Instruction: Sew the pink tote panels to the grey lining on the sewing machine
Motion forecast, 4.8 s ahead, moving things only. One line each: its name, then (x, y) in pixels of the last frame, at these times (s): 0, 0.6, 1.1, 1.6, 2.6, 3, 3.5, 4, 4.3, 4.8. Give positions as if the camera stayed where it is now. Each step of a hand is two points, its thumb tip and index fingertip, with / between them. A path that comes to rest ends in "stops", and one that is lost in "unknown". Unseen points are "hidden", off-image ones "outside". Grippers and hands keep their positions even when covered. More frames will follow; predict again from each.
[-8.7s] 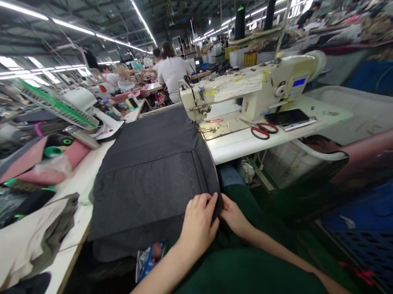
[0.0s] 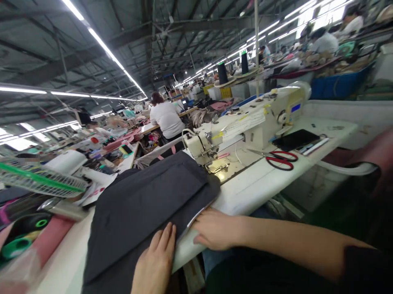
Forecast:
pink tote panel with dark grey lining: (147, 212) (154, 216) (158, 208) (160, 205) (150, 212) (149, 208) (150, 207) (151, 201) (151, 202) (151, 208)
left hand: (161, 249)/(175, 228) (218, 199)/(220, 192) (218, 196)/(219, 187) (220, 197)/(222, 196) (196, 217)/(207, 197) (193, 210)/(204, 198) (195, 206)/(203, 196) (194, 197)/(201, 189) (198, 195)/(202, 187) (202, 196)/(211, 184)
right hand: (198, 245)/(196, 238) (232, 200)/(223, 196) (229, 196)/(219, 190) (233, 199)/(224, 198) (229, 195)/(219, 192) (225, 198)/(216, 194) (222, 194)/(215, 191) (218, 186)/(212, 182) (218, 182)/(212, 178) (218, 181)/(212, 177)

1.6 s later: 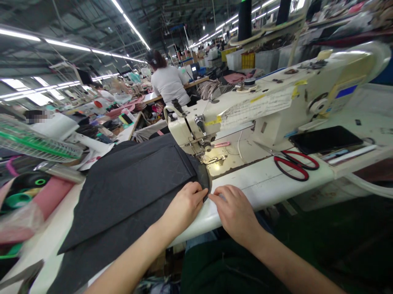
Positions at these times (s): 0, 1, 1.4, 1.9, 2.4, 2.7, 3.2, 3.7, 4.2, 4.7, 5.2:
pink tote panel with dark grey lining: (130, 198) (121, 201) (123, 196) (124, 194) (126, 188) (126, 188) (124, 196) stops
left hand: (204, 196)/(208, 195) (174, 212)/(191, 191) (173, 202)/(188, 191) (176, 198)/(188, 189) (177, 189)/(187, 180) (181, 187)/(189, 178) (185, 190)/(199, 178) (188, 189)/(202, 176) (187, 186)/(202, 176) (191, 184)/(202, 174) (194, 180)/(201, 170)
right hand: (218, 202)/(208, 198) (215, 196)/(205, 190) (209, 199)/(201, 192) (208, 194)/(201, 187) (205, 183)/(200, 177) (207, 177)/(201, 171) (207, 176)/(202, 170) (207, 179)/(202, 174) (207, 179)/(202, 175) (206, 176)/(201, 170) (209, 176)/(203, 170)

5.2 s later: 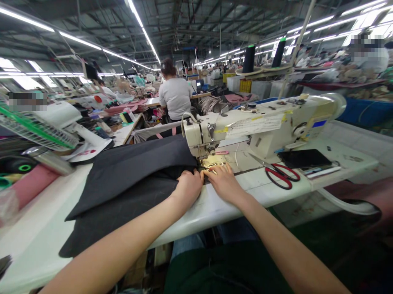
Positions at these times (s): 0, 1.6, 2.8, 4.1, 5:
pink tote panel with dark grey lining: (132, 184) (132, 201) (94, 258) (102, 268) outside
right hand: (210, 178)/(204, 173) (160, 238)/(141, 245) (194, 248)/(189, 247) outside outside

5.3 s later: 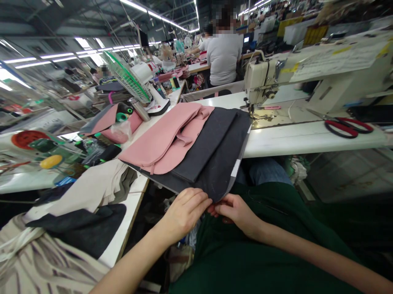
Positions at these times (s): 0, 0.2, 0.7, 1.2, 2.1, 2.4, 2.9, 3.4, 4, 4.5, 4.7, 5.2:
pink tote panel with dark grey lining: (186, 149) (187, 147) (184, 145) (187, 148) (194, 132) (197, 130) (198, 132) (204, 147) (205, 153) (210, 163) (211, 164) (214, 165)
left hand: (205, 208)/(213, 201) (207, 209)/(214, 202) (204, 201)/(213, 199) (234, 187)/(235, 182) (248, 118)/(249, 121) (249, 119)/(250, 121) (249, 120)/(250, 122) (251, 123)/(254, 123) (274, 156)/(272, 140) (268, 215)/(280, 201) (270, 214)/(283, 205) (278, 213)/(289, 208)
right hand: (213, 209)/(209, 208) (217, 211)/(209, 209) (222, 201)/(216, 200) (258, 156)/(249, 148) (247, 145)/(239, 138) (248, 144)/(239, 138) (249, 143)/(239, 137) (268, 145)/(255, 138) (281, 165)/(271, 158) (275, 215)/(262, 198) (277, 214)/(262, 201) (279, 215)/(272, 214)

